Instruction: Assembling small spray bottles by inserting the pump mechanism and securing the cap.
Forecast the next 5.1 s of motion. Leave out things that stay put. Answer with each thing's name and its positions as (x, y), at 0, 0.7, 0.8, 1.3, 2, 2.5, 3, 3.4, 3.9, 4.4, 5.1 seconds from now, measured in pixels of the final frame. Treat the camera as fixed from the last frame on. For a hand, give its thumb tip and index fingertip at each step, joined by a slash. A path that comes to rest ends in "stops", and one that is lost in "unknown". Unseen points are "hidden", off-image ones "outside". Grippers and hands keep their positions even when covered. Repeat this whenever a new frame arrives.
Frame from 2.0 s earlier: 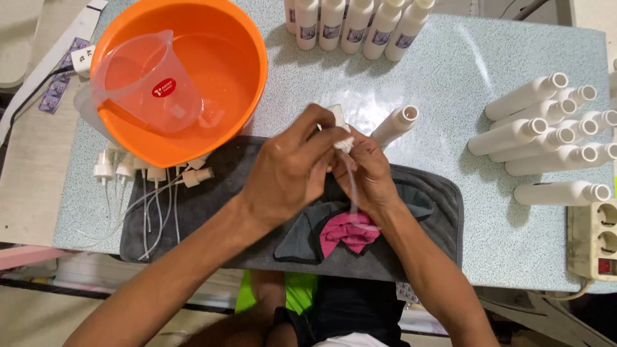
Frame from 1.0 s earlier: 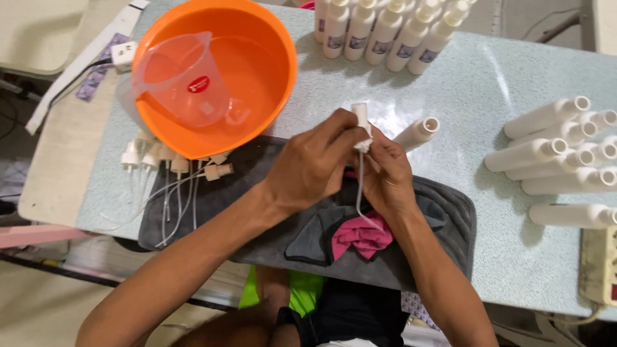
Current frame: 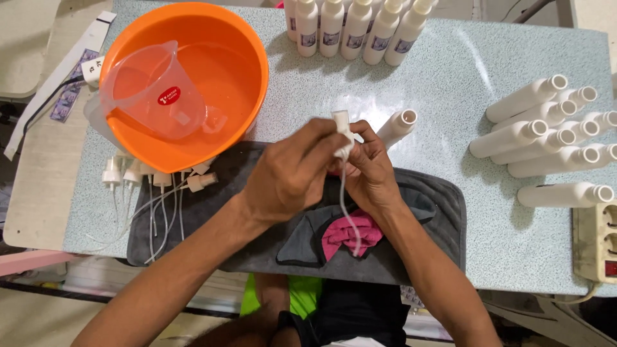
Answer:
white spray pump with dip tube: (345, 138) (342, 134) (344, 134) (343, 138) (338, 132) (342, 142) (339, 146) (338, 146) (331, 148) (326, 154) (337, 151)
crumpled white tissue: (344, 150) (343, 148) (345, 151) (343, 152) (335, 140) (333, 142) (332, 118) (332, 130) (327, 116) (327, 129) (333, 132)
left hand: (331, 146)/(342, 138) (336, 144)/(343, 135) (335, 146)/(346, 138) (327, 148)/(341, 139) (323, 133)/(335, 126) (322, 138)/(336, 130) (317, 124)/(336, 104) (329, 147)/(340, 140) (327, 133)/(332, 126) (325, 137)/(326, 126) (323, 126)/(332, 124)
right hand: (350, 150)/(351, 129) (348, 146)/(348, 128) (351, 146)/(352, 127) (346, 153)/(351, 124) (344, 145)/(344, 119) (342, 156)/(349, 137) (344, 158)/(341, 136) (340, 160)/(340, 143) (332, 160)/(339, 139) (314, 163)/(322, 140) (349, 154)/(328, 146)

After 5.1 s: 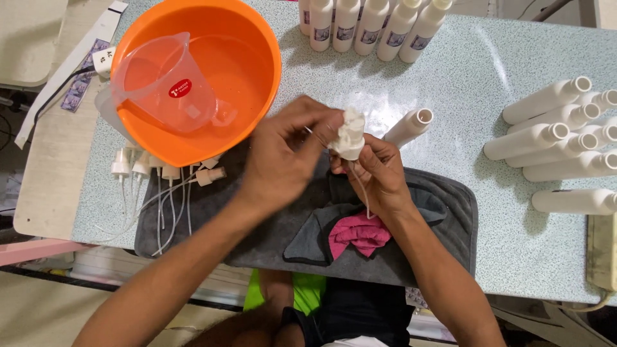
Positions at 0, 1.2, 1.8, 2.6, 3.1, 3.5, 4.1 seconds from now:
white spray pump with dip tube: (350, 148) (344, 148) (342, 156) (328, 172) (326, 178) (362, 150) (379, 159)
crumpled white tissue: (349, 129) (325, 106) (314, 136) (313, 152) hidden hidden hidden
small clear plastic cap: hidden hidden hidden hidden (309, 157) (318, 150) (326, 155)
left hand: (340, 123)/(348, 121) (340, 101)/(352, 106) (349, 125)/(308, 137) (347, 134)/(311, 173) (323, 116)/(310, 165) (326, 98)/(314, 165) (326, 106)/(328, 170)
right hand: (363, 152)/(341, 143) (347, 156)/(339, 146) (332, 163)/(345, 145) (321, 176)/(307, 183) (322, 181)/(313, 197) (359, 158)/(343, 153) (319, 170)/(358, 163)

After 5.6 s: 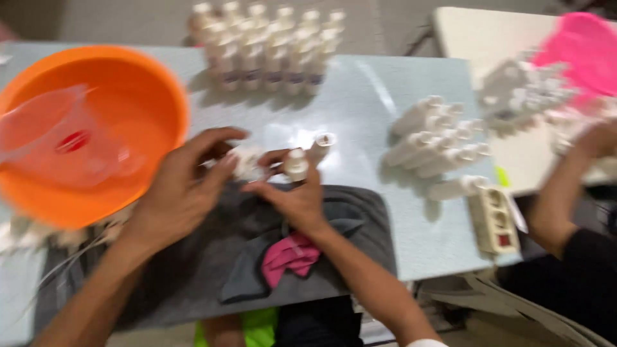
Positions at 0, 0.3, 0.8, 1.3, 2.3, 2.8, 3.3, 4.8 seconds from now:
white spray pump with dip tube: (296, 165) (301, 167) (298, 170) (292, 171) (288, 171) (287, 174) (284, 176) (290, 167)
crumpled white tissue: (246, 161) (244, 175) (237, 179) (236, 174) (232, 191) (224, 190) (226, 180) (231, 177)
small clear plastic cap: (256, 173) (265, 174) (265, 174) (262, 178) (259, 187) (259, 188) (254, 185) (251, 175)
left hand: (235, 158)/(246, 139) (238, 171)/(245, 171) (227, 173)/(247, 174) (248, 179)/(252, 162) (251, 187)/(250, 193) (244, 190)/(238, 184) (239, 181)/(239, 179) (225, 181)/(224, 172)
right hand: (245, 186)/(265, 165) (252, 185)/(282, 173) (250, 188)/(278, 173) (248, 191)/(264, 167) (248, 190)/(271, 180) (245, 201)/(270, 184) (244, 194)/(256, 174) (248, 182)/(276, 178)

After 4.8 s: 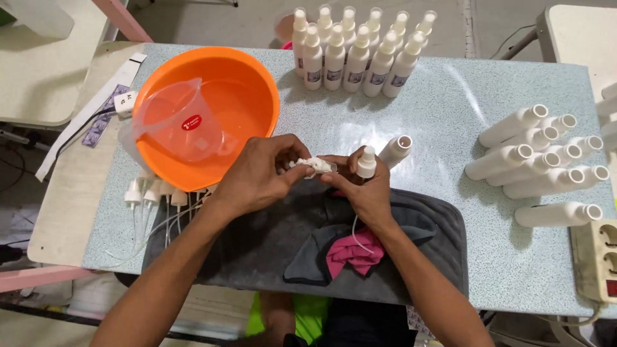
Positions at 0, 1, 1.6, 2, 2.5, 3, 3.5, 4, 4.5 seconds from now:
white spray pump with dip tube: (366, 164) (360, 160) (361, 166) (370, 162) (371, 164) (368, 168) (381, 163) (373, 160) (370, 163)
crumpled white tissue: (311, 167) (317, 172) (314, 167) (316, 169) (306, 149) (326, 166) (315, 154) (326, 159) (327, 162)
small clear plastic cap: (329, 168) (330, 170) (328, 166) (329, 168) (326, 163) (339, 169) (336, 164) (337, 156) hidden
left hand: (306, 170)/(306, 161) (321, 169)/(322, 166) (315, 166)/(316, 162) (316, 170)/(317, 168) (299, 150)/(299, 147) (328, 165)/(323, 164) (309, 148)/(308, 142) (326, 154)/(330, 142) (331, 159)/(329, 151)
right hand: (325, 174)/(351, 173) (331, 158)/(340, 172) (321, 178)/(347, 177) (329, 169)/(355, 173) (324, 171)/(354, 173) (326, 172)/(355, 177) (334, 169)/(363, 172) (343, 153)/(358, 170) (338, 155)/(345, 167)

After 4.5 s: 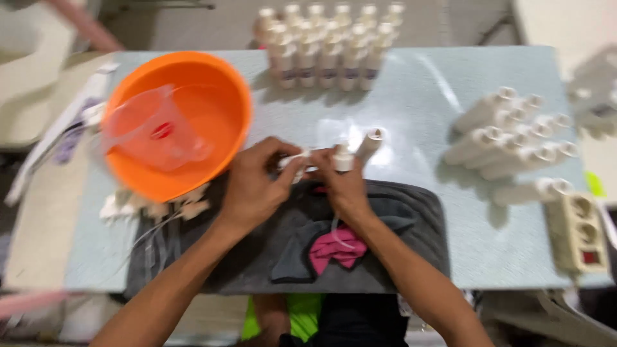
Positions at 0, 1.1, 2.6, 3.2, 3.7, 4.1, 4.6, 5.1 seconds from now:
crumpled white tissue: (298, 163) (300, 167) (291, 173) (290, 177) (283, 180) (282, 180) (287, 182) (288, 176)
left hand: (301, 159)/(299, 152) (308, 166)/(307, 159) (292, 157)/(301, 167) (297, 165)/(305, 168) (291, 166)/(294, 163) (287, 162)/(289, 162) (290, 164)/(294, 163) (297, 169)/(302, 166)
right hand: (311, 154)/(319, 165) (315, 160)/(331, 173) (308, 170)/(336, 174) (306, 168)/(333, 175) (305, 168)/(331, 182) (306, 170)/(331, 178) (300, 170)/(305, 165) (303, 168)/(308, 167)

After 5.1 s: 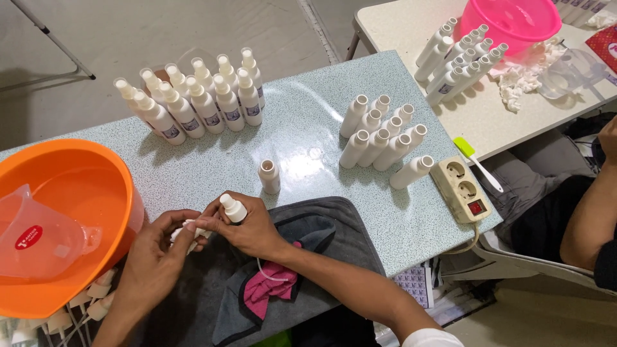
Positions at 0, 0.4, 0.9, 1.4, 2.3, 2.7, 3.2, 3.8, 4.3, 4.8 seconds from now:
white spray pump with dip tube: (233, 209) (235, 207) (234, 217) (230, 223) (222, 231) stops
crumpled white tissue: (190, 234) (191, 233) (201, 230) (199, 237) (192, 231) (192, 240) (188, 240) (199, 247) (196, 242) (193, 240)
small clear plastic cap: hidden hidden (213, 211) (205, 217) (198, 224) (202, 219) (200, 222) (197, 226) hidden hidden
left hand: (195, 224)/(203, 218) (204, 230)/(205, 213) (198, 223)/(202, 201) (203, 226)/(203, 203) (201, 231)/(190, 199) (198, 226)/(194, 199) (200, 224)/(194, 203) (192, 241)/(189, 202) (200, 235)/(188, 210) (202, 231)/(193, 212)
right hand: (197, 222)/(204, 219) (200, 217)/(211, 219) (199, 228)/(199, 207) (202, 228)/(198, 216) (200, 238)/(208, 232) (198, 234)/(205, 226) (200, 233)/(200, 222) (198, 237)/(199, 225) (201, 239)/(198, 224) (201, 242)/(201, 224)

